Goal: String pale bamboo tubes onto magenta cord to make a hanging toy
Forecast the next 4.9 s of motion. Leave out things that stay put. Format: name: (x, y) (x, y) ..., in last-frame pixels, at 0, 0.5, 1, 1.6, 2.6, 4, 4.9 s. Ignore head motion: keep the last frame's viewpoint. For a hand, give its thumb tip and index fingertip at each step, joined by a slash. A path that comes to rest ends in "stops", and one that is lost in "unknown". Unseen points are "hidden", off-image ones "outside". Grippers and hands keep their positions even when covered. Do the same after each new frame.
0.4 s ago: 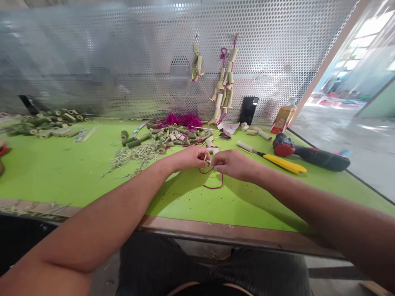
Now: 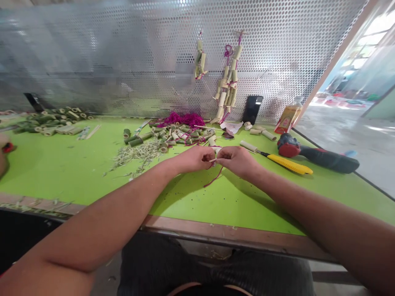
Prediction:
right hand: (220, 161)/(220, 165) (222, 158)/(219, 159) (218, 157)/(213, 160) (218, 158)/(218, 152) (223, 160)/(225, 163) (228, 154)/(226, 158) (223, 162)/(215, 166)

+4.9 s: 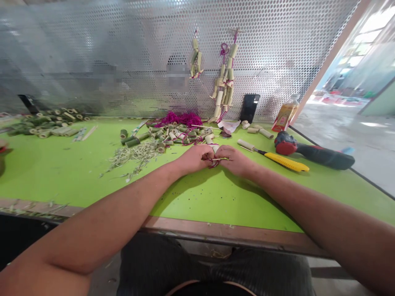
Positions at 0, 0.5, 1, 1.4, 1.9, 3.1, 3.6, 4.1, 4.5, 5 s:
left hand: (213, 163)/(209, 161) (212, 161)/(209, 160) (213, 162)/(210, 161) (213, 163)/(211, 160) (212, 161)/(212, 162) (213, 165)/(207, 168) (213, 165)/(211, 169) (214, 163)/(214, 164) (213, 165)/(211, 169) (212, 159)/(209, 164)
right hand: (220, 160)/(212, 165) (217, 164)/(211, 164) (212, 165)/(212, 166) (214, 162)/(213, 164) (215, 162)/(215, 164) (216, 169)/(215, 172) (215, 166)/(216, 172) (219, 169)/(220, 173) (220, 170)/(220, 174) (233, 179)/(233, 181)

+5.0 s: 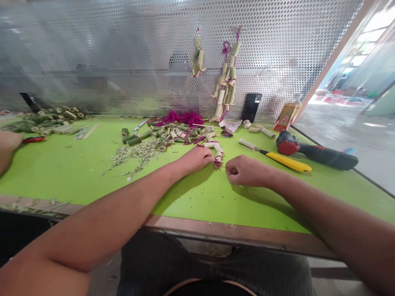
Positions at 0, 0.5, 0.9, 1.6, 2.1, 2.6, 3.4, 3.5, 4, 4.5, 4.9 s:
left hand: (214, 158)/(210, 164) (215, 161)/(209, 166) (221, 168)/(212, 167) (216, 167)/(213, 168) (214, 163)/(214, 168) (215, 163)/(213, 169) (215, 162)/(210, 168) (214, 162)/(210, 168) (220, 162)/(221, 164) (218, 162)/(216, 164) (219, 164)/(220, 161)
right hand: (235, 178)/(235, 181) (223, 168)/(224, 171) (225, 165)/(226, 165) (224, 167)/(225, 170) (227, 166)/(229, 172) (223, 165)/(224, 166) (218, 166)/(219, 169) (220, 166)/(221, 170) (225, 168)/(224, 171) stops

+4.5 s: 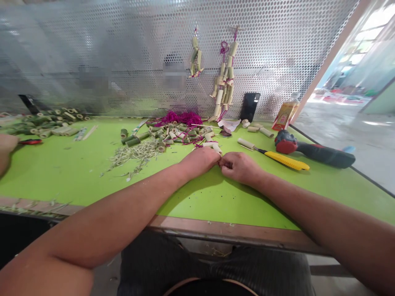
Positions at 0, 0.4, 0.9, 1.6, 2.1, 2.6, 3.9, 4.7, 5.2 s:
left hand: (217, 161)/(215, 164) (218, 163)/(219, 161) (221, 161)/(216, 164) (219, 158)/(216, 161) (219, 157)/(219, 160) (220, 158)/(219, 161) (222, 164)/(225, 162) (217, 165)/(226, 155) (202, 149)/(204, 144)
right hand: (225, 168)/(222, 170) (225, 168)/(223, 170) (227, 169)/(225, 172) (238, 177)/(237, 180) (261, 186)/(262, 189) (228, 164)/(234, 167) (226, 173)/(236, 182) (224, 177)/(239, 182) (236, 157)/(239, 163)

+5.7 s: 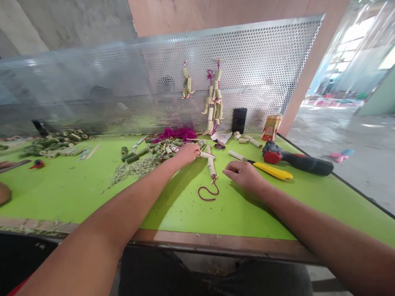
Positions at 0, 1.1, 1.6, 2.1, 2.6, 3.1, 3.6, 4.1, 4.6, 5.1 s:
pale bamboo tube toy strung on magenta cord: (209, 159) (218, 163) (221, 163) (221, 162) (219, 162) (223, 164) (214, 166) (221, 156) (223, 155) (225, 158)
left hand: (199, 151)/(198, 156) (208, 141)/(210, 137) (204, 158)/(208, 144) (213, 152)/(211, 154) (212, 138)/(210, 143) (208, 167)/(208, 165) unknown
right hand: (225, 171)/(227, 176) (214, 154)/(209, 150) (215, 154)/(209, 150) (216, 154)/(209, 149) (212, 154)/(212, 154) (215, 143)/(216, 151) (207, 150)/(207, 157) (216, 135)/(219, 143) (217, 137)/(220, 144) (216, 143)/(223, 148)

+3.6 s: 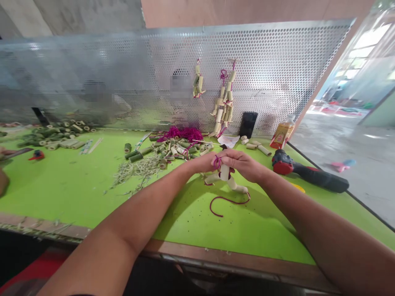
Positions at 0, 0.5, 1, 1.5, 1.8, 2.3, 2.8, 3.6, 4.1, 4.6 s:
pale bamboo tube toy strung on magenta cord: (226, 176) (232, 164) (235, 164) (237, 166) (235, 166) (235, 166) (236, 164) (234, 160) (242, 155) (248, 148)
right hand: (221, 158)/(219, 165) (232, 143)/(233, 151) (232, 145)/(234, 152) (228, 150)/(235, 157) (227, 150)/(232, 156) (225, 152)/(231, 158) (232, 143)/(237, 151) (234, 140)/(237, 148) (243, 134)/(243, 141) (256, 124)/(257, 132)

